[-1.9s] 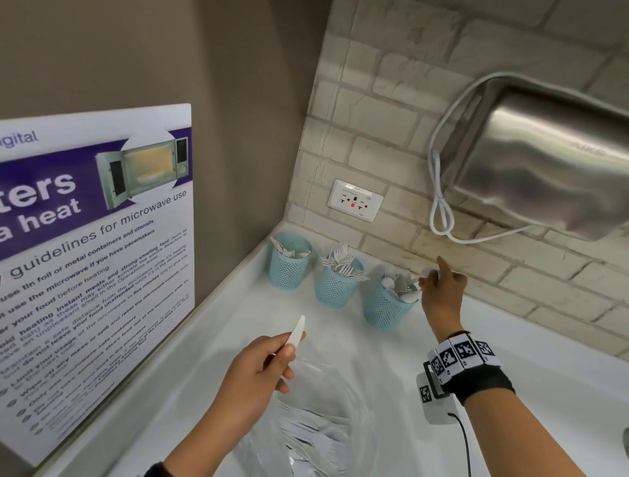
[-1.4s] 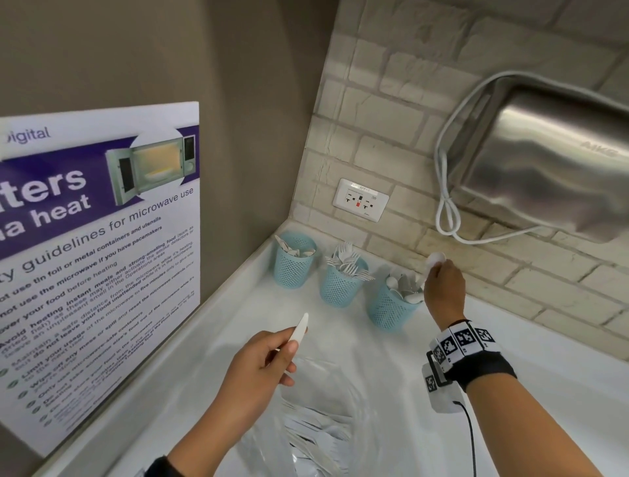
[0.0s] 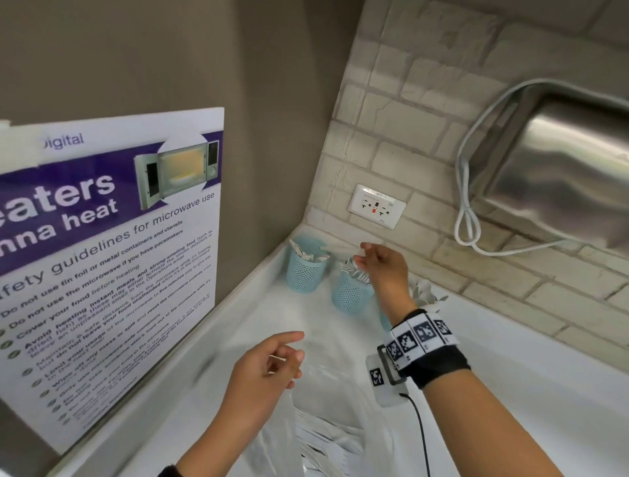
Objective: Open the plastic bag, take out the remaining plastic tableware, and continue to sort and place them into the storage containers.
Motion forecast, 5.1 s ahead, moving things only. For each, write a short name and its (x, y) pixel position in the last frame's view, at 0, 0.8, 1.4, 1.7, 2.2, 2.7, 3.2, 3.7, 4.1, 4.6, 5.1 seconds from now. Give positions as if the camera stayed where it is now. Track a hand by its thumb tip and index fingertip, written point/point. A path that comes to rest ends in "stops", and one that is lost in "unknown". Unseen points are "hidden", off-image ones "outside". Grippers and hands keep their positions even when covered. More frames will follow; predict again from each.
clear plastic bag of cutlery: (329, 433) (314, 441) (333, 432) (329, 428) (313, 430) (325, 434) (333, 440) (330, 460) stops
bunch of white plastic cutlery with knives: hidden hidden hidden (309, 414) (340, 397) (376, 390) (399, 374) (377, 385) (375, 376) (316, 364) (324, 341)
left hand: (299, 354)/(306, 338) (281, 400)/(323, 368) (289, 407)/(319, 366) (283, 400)/(316, 365) (295, 385)/(315, 365) (303, 385)/(314, 360) (317, 367)/(310, 386) (314, 361)/(312, 393) (320, 341)/(363, 400) (331, 373)/(345, 357) (330, 354)/(340, 355)
right hand: (370, 247)/(360, 245) (293, 428)/(295, 381) (285, 443)/(291, 400) (306, 422)/(310, 404) (330, 403)/(324, 386) (371, 371)/(360, 375) (395, 354)/(386, 355) (380, 361)/(374, 359) (363, 373)/(350, 364) (320, 391)/(282, 361) (361, 351)/(370, 334)

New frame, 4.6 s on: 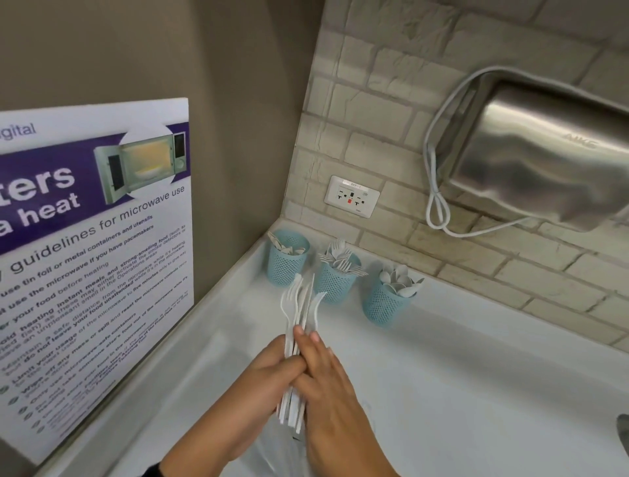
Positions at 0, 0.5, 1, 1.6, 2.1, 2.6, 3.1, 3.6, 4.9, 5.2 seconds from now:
bunch of white plastic cutlery with knives: (298, 349) (304, 327) (314, 333) (305, 327) (309, 318) (311, 318) (305, 312) (290, 303) (285, 294) (285, 296)
bunch of white plastic forks: hidden hidden (336, 337) (374, 320) (358, 323) (360, 323) (368, 312) (379, 295) (340, 251) (340, 251)
white plastic spoon: hidden hidden hidden hidden hidden hidden (314, 304) (298, 298) (292, 291) (296, 295)
left hand: (313, 357)/(326, 341) (311, 338)/(321, 339) (319, 342)/(329, 337) (312, 345)/(293, 369) (305, 340)/(305, 349) (314, 346)/(311, 339) (300, 339)/(314, 334) (282, 328)/(295, 332) (278, 318)/(292, 325) (277, 323)/(292, 329)
right hand: (303, 374)/(264, 349) (340, 333)/(348, 315) (333, 331)/(311, 325) (364, 311)/(349, 317) (320, 321)/(328, 311) (327, 318)/(330, 312) (350, 309)/(339, 302) (383, 266)/(372, 276) (357, 246)/(373, 234) (336, 259)/(333, 253)

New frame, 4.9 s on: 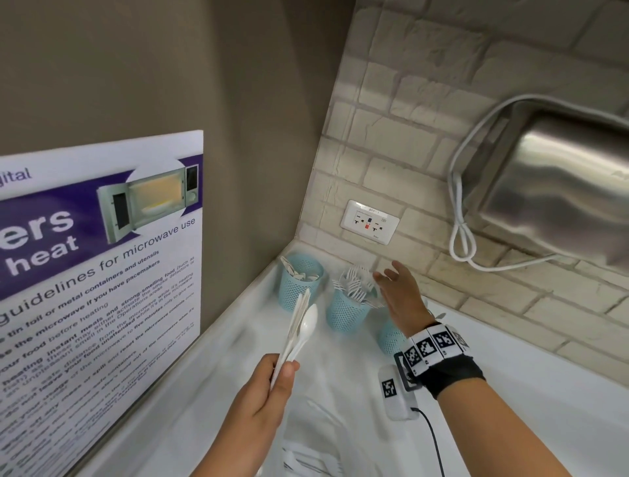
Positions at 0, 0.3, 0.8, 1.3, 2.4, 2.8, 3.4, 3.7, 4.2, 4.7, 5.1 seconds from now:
bunch of white plastic cutlery with knives: (296, 334) (295, 334) (305, 351) (316, 357) (315, 352) (316, 353) (315, 359) (309, 375) (321, 352) (359, 261) (327, 264)
white plastic spoon: (304, 331) (308, 334) (320, 349) (349, 358) (437, 316) (435, 312) hidden hidden hidden hidden hidden
left hand: (287, 363)/(302, 369) (285, 365)/(302, 373) (302, 382)/(315, 394) (310, 391)/(316, 407) (296, 383)/(315, 388) (300, 381)/(318, 372) (299, 378)/(319, 385) (297, 374)/(321, 390) (293, 370)/(312, 390) (284, 377)/(293, 375) (272, 375)/(285, 374)
right hand: (374, 276)/(391, 262) (352, 293)/(349, 286) (319, 357)/(320, 351) (366, 337)/(363, 330) (450, 309)/(442, 315) (441, 315)/(433, 324) (326, 339)/(311, 356) (322, 342)/(311, 344) (321, 331)/(311, 332) (372, 256)/(367, 247) (336, 260)/(333, 257)

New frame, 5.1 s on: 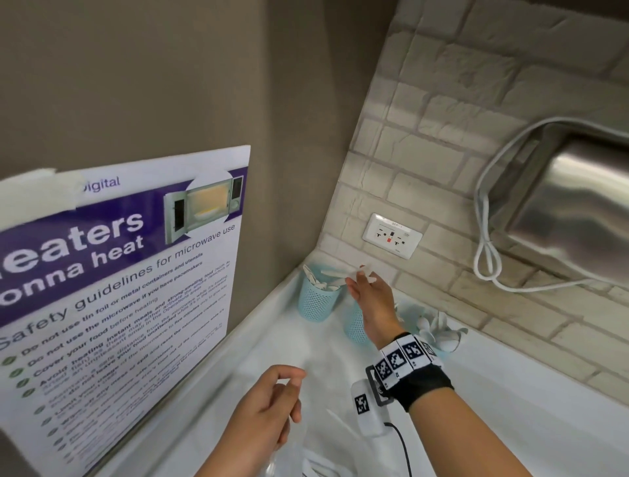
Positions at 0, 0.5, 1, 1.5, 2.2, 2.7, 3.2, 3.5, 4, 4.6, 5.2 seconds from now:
clear plastic bag of cutlery: (319, 460) (319, 460) outside outside outside outside outside outside stops
bunch of white plastic cutlery with knives: (349, 275) (324, 274) stops
bunch of white plastic cutlery with spoons: hidden hidden hidden hidden outside (367, 437) (429, 422) (420, 426) (401, 404) (339, 467) (318, 425)
left hand: (295, 380)/(307, 380) (342, 462)/(338, 449) (290, 431)/(331, 412) (321, 476)/(335, 435) (293, 463)/(322, 409) (293, 464)/(318, 406) (322, 469)/(326, 407) outside/(362, 407) (343, 464)/(362, 412) (332, 398)/(375, 454) (337, 407)/(352, 413)
right hand: (359, 272)/(355, 269) (359, 302)/(348, 292) outside/(312, 428) outside/(307, 443) outside (352, 443)/(344, 445) (420, 392)/(406, 405) (444, 376)/(421, 380) (385, 378)/(379, 391) (337, 437)/(336, 425) outside/(315, 434)

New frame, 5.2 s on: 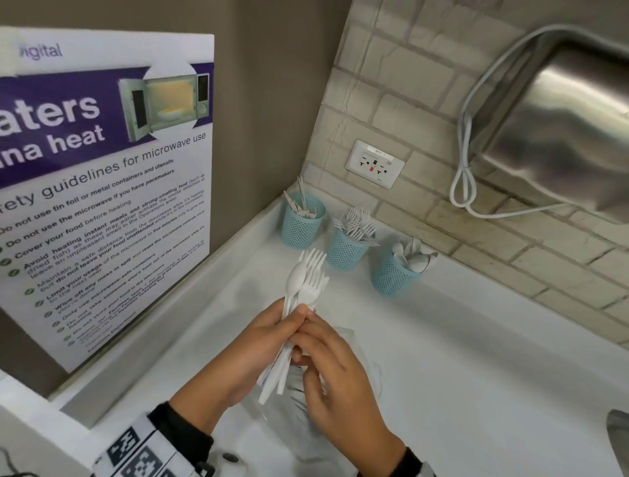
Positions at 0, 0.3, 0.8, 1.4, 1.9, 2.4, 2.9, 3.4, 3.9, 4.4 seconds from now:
bunch of white plastic cutlery with spoons: (293, 320) (305, 312) (305, 320) (297, 316) (289, 298) (288, 297) (282, 301) (274, 309) (272, 298) (281, 305)
bunch of white plastic forks: hidden hidden (353, 287) (391, 288) (345, 299) (341, 301) (348, 293) (426, 199) (385, 210) (355, 220)
white plastic knife: hidden hidden hidden hidden (294, 293) (296, 297) (290, 298) (276, 316) (274, 309) (284, 323)
left hand: (309, 305)/(323, 311) (322, 319)/(325, 317) (323, 331)/(312, 345) (310, 322)/(312, 340) (300, 298)/(307, 311) (304, 301)/(306, 312) (296, 302)/(306, 317) (288, 321)/(294, 301) (284, 328)/(291, 310) (286, 317)/(301, 304)
right hand: (315, 360)/(290, 327) (337, 305)/(356, 280) (386, 267)/(378, 266) (392, 270)/(386, 258) (348, 287)/(335, 291) (330, 291)/(319, 306) (357, 273)/(334, 280) (407, 210)/(411, 200) (375, 220)/(373, 209) (372, 223)/(366, 204)

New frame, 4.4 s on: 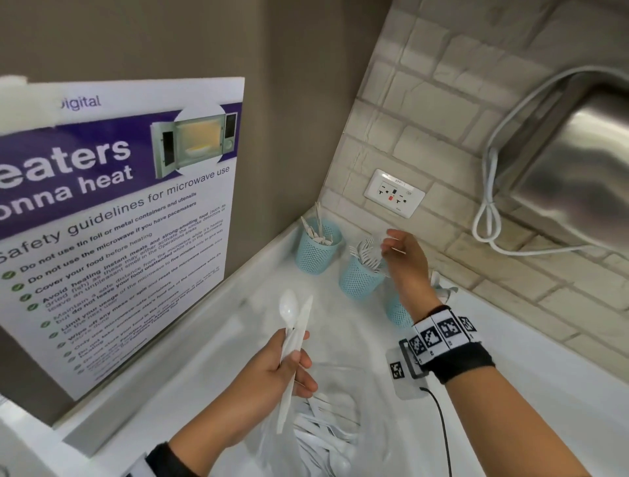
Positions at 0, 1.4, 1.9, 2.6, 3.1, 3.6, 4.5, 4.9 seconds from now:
bunch of white plastic cutlery with spoons: (293, 339) (282, 328) (300, 329) (332, 329) (457, 290) (456, 279) (430, 280) hidden
left hand: (297, 353)/(313, 340) (284, 347)/(302, 334) (303, 342)/(319, 331) (314, 355)/(325, 316) (310, 361)/(321, 340) (322, 399)/(325, 406) (316, 394)/(318, 363) (315, 393)/(314, 361)
right hand: (390, 254)/(384, 235) (350, 239)/(351, 224) (290, 331)/(295, 324) (329, 304)/(327, 298) (489, 280)/(489, 281) (465, 274)/(467, 265) (441, 276)/(440, 264) (419, 282)/(409, 261)

